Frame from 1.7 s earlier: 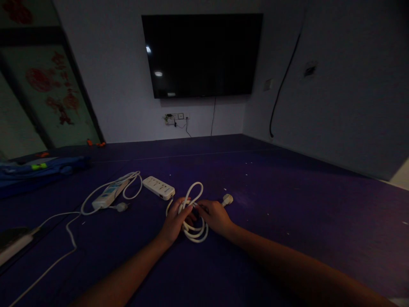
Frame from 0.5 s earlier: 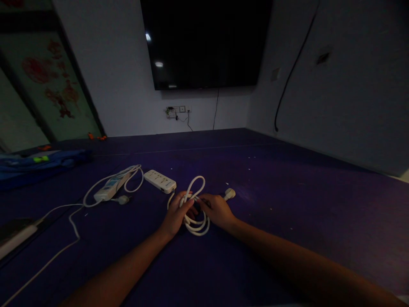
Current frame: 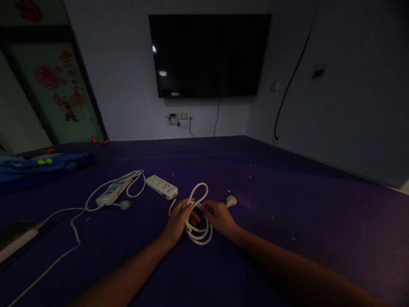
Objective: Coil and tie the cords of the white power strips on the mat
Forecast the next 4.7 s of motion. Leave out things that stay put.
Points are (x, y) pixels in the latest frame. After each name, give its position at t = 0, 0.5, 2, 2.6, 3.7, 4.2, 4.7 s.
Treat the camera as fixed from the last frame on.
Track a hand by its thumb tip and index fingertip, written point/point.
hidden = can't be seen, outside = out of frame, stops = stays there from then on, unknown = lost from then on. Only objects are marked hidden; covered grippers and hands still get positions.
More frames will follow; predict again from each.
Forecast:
left hand: (193, 203)/(195, 201) (190, 200)/(196, 203) (201, 211)/(199, 213) (199, 211)/(198, 208) stops
right hand: (201, 207)/(200, 213) (199, 209)/(196, 211) (201, 209)/(197, 196) (200, 210)/(197, 214) stops

